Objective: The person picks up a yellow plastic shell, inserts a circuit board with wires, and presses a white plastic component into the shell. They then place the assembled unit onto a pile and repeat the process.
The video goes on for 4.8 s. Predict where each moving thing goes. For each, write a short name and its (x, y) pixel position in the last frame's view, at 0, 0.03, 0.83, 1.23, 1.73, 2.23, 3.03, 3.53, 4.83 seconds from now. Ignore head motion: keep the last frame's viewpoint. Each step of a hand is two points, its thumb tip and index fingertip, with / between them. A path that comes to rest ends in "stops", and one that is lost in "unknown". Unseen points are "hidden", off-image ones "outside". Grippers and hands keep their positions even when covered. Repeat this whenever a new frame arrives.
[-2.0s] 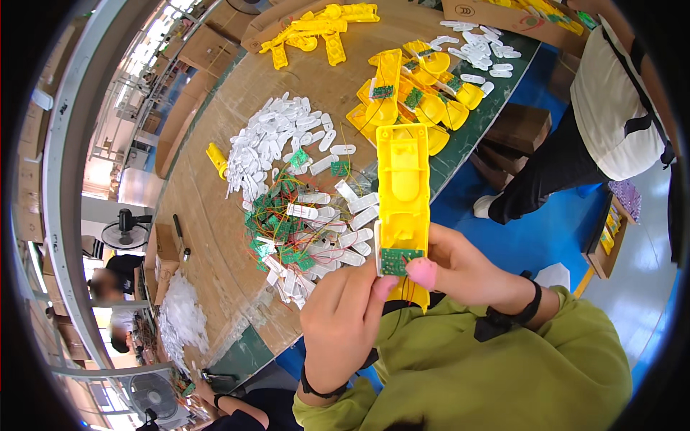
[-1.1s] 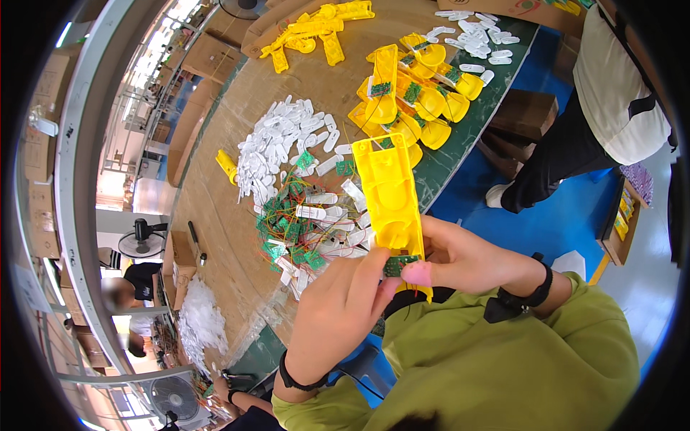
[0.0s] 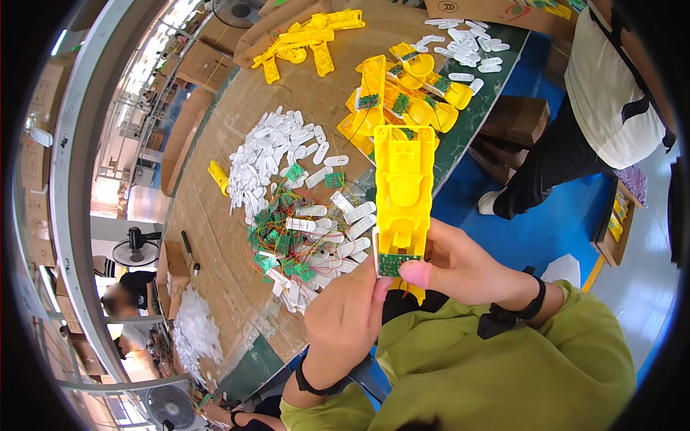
yellow plastic shell: (403, 207) (403, 206) (384, 209) (368, 224) (367, 220) (372, 219) (375, 219) (359, 225) (373, 249)
green circuit board with wires: (399, 265) (398, 265) (392, 263) (397, 279) (395, 271) (398, 268) (403, 271) (401, 271) (398, 279)
small white plastic piece: (376, 250) (375, 249) (368, 248) (364, 268) (362, 259) (371, 264) (382, 268) (367, 272) (384, 290)
left hand: (381, 281)/(370, 263) (380, 281)/(370, 261) (377, 270)/(364, 248) (386, 278)/(373, 256) (384, 265)/(380, 248) (396, 269)/(371, 252) (389, 285)/(359, 250) (393, 275)/(378, 241) (403, 288)/(382, 274)
right hand: (406, 272)/(381, 233) (405, 272)/(380, 233) (403, 275)/(381, 227) (405, 290)/(380, 226) (411, 276)/(390, 232) (414, 267)/(393, 236) (424, 267)/(396, 231) (418, 279)/(386, 229) (424, 247)/(428, 272)

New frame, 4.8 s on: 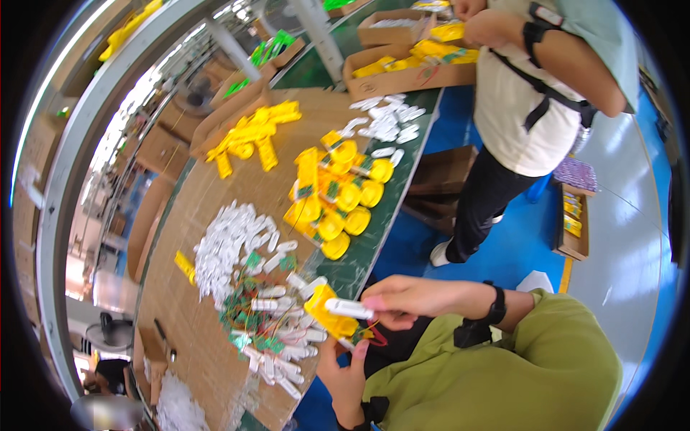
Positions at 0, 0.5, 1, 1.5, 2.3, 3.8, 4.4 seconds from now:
yellow plastic shell: (332, 315) (398, 306) (407, 305) (352, 291) (278, 227) stops
green circuit board with wires: (359, 335) (388, 334) (414, 331) (367, 315) (271, 234) stops
small white plastic piece: (346, 344) (398, 336) (402, 334) (345, 315) hidden hidden hidden
yellow plastic shell: (185, 266) (185, 266) (185, 266) (185, 266) (185, 266) (188, 271) (254, 185)
yellow plastic shell: (266, 153) (266, 153) (266, 153) (266, 153) (266, 153) (265, 154) (295, 166)
left hand: (365, 341)/(344, 334) (410, 341)/(395, 331) (414, 338)/(404, 325) (359, 317)/(354, 304) (245, 257)/(233, 257) (195, 270)/(186, 272) (227, 181)/(233, 186)
right hand: (368, 299)/(378, 320) (400, 286)/(409, 273) (404, 271)/(393, 290) (403, 249)/(384, 260) (370, 226)/(358, 236) (280, 168)/(281, 155) (287, 129)/(298, 127)

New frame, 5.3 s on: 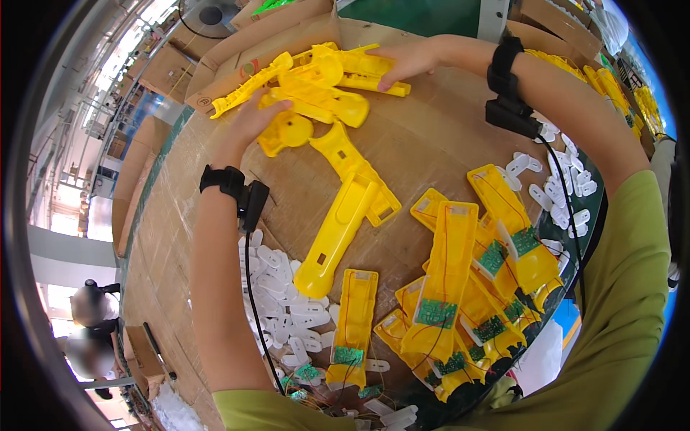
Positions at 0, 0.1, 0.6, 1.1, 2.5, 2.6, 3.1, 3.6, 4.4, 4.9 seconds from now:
yellow plastic shell: hidden hidden (308, 61) (308, 61) (326, 65) (342, 62) (372, 117) (276, 98) outside outside
yellow plastic shell: (271, 131) (299, 142) (325, 166) (325, 166) (325, 166) (325, 166) (325, 166) (325, 166) hidden hidden
bunch of yellow plastic shells: (327, 88) (348, 93) (373, 112) (373, 112) (381, 113) (382, 116) (414, 163) (392, 187) stops
yellow plastic shell: (248, 88) (248, 88) (248, 88) (263, 92) (288, 116) (292, 120) (274, 129) stops
left hand: (288, 103)/(264, 90) (309, 108)/(290, 95) (265, 120)/(238, 105) (274, 89)/(251, 76) (329, 65)/(302, 60) (351, 65)/(329, 68) (368, 137)/(357, 130) (294, 149)/(287, 131) outside/(213, 418) (244, 378)/(238, 374)
right hand: (383, 92)/(371, 54) (401, 95)/(385, 60) (411, 84)/(399, 48) (418, 82)/(406, 65) (429, 93)/(404, 66) (427, 91)/(405, 66) (427, 92)/(408, 70) (395, 34)/(391, 30) outside outside

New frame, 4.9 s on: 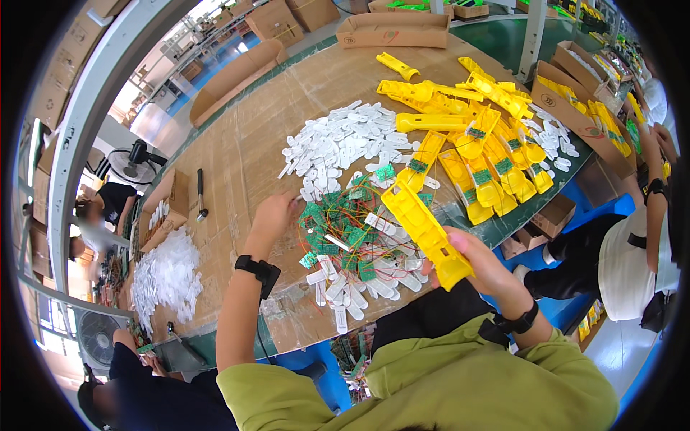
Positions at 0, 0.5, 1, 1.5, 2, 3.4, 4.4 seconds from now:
yellow plastic shell: (426, 232) (411, 227) (413, 242) (371, 280) (374, 283) (354, 315) (386, 311)
green circuit board with wires: (385, 172) (385, 172) (385, 172) (385, 172) (385, 171) (463, 331) (475, 329)
small white plastic piece: hidden (401, 255) (406, 262) (362, 302) (364, 303) (395, 378) (418, 374)
left hand: (297, 208)/(292, 204) (398, 267)/(394, 261) (411, 274)/(407, 269) (374, 311)/(381, 288) (376, 311)/(382, 293) (452, 354)/(434, 324) (470, 358)/(453, 320)
right hand: (454, 232)/(424, 242) (439, 255)/(418, 233) (441, 268)/(425, 244) (414, 228)/(419, 233) (392, 168)/(389, 162) (526, 320)/(497, 293) (485, 356)/(498, 336)

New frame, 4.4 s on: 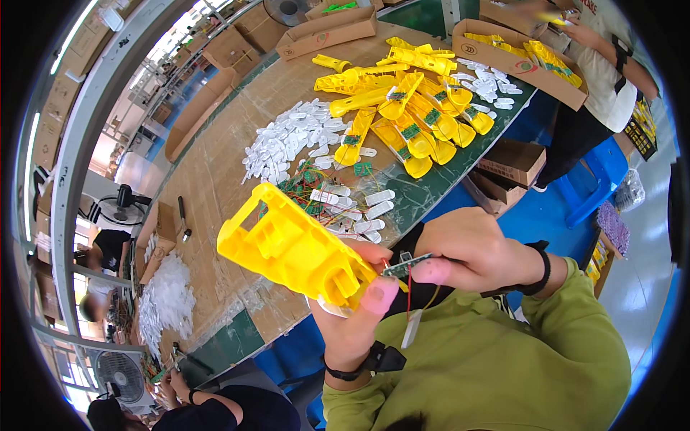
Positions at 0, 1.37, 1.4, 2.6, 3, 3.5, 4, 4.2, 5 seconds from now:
yellow plastic shell: (302, 253) (318, 242) (320, 242) (381, 200) (390, 212) (395, 207) (357, 224) (368, 214) (375, 218)
green circuit board with wires: (405, 264) (366, 296) (367, 296) (388, 253) (392, 265) (397, 271) (397, 286) (397, 274) (400, 278)
small white plastic piece: (334, 308) (338, 300) (338, 299) (364, 239) (372, 258) (374, 259) (356, 278) (362, 261) (386, 284)
left hand: (388, 286)/(363, 250) (276, 285)/(359, 249) (278, 285)/(360, 246) (365, 268)/(355, 255) (383, 282)/(366, 266) (385, 288)/(367, 273) (386, 283)/(373, 251) (392, 273)/(377, 245) (397, 293)/(386, 264)
right hand: (413, 285)/(429, 264) (383, 302)/(410, 292) (383, 302)/(409, 292) (398, 254)/(376, 221) (405, 260)/(387, 228) (410, 266)/(390, 226) (409, 290)/(380, 244) (410, 272)/(384, 233) (417, 272)/(395, 233)

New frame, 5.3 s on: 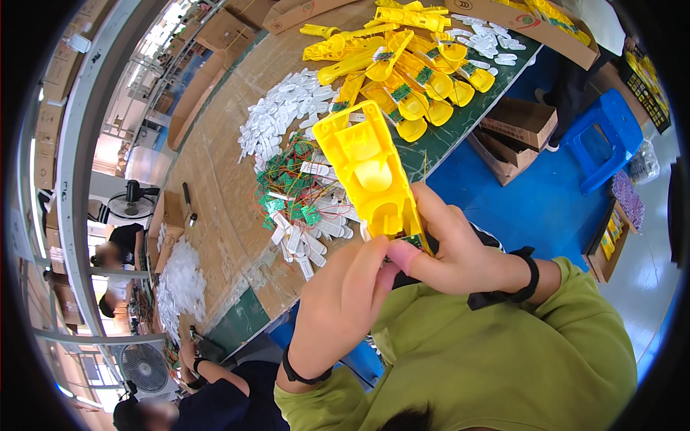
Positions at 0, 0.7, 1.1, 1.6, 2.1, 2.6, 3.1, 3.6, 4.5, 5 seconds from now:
yellow plastic shell: (370, 178) (350, 204) (348, 205) (310, 204) (305, 203) (389, 220) (407, 225) (429, 252) (452, 42) (443, 88)
green circuit board with wires: (410, 244) (392, 257) (390, 261) (347, 240) (330, 232) hidden hidden hidden (459, 50) hidden
small white plastic piece: (364, 231) (364, 258) (359, 258) (311, 247) (305, 240) (386, 266) (396, 263) (416, 284) hidden hidden
left hand: (393, 273)/(380, 240) (379, 267)/(363, 233) (383, 268)/(367, 223) (325, 257)/(315, 216) (325, 242)/(312, 225) (407, 262)/(376, 246) (412, 262)/(385, 241) (433, 295)/(421, 271) (373, 176)/(359, 147) (321, 123)/(309, 123)
right hand: (393, 252)/(388, 210) (415, 251)/(384, 184) (411, 258)/(378, 205) (417, 291)/(408, 294) (466, 272)/(411, 247) (423, 227)/(421, 268) (445, 200)/(436, 241) (443, 217)/(432, 230) (429, 3)/(434, 6) (359, 51)/(362, 45)

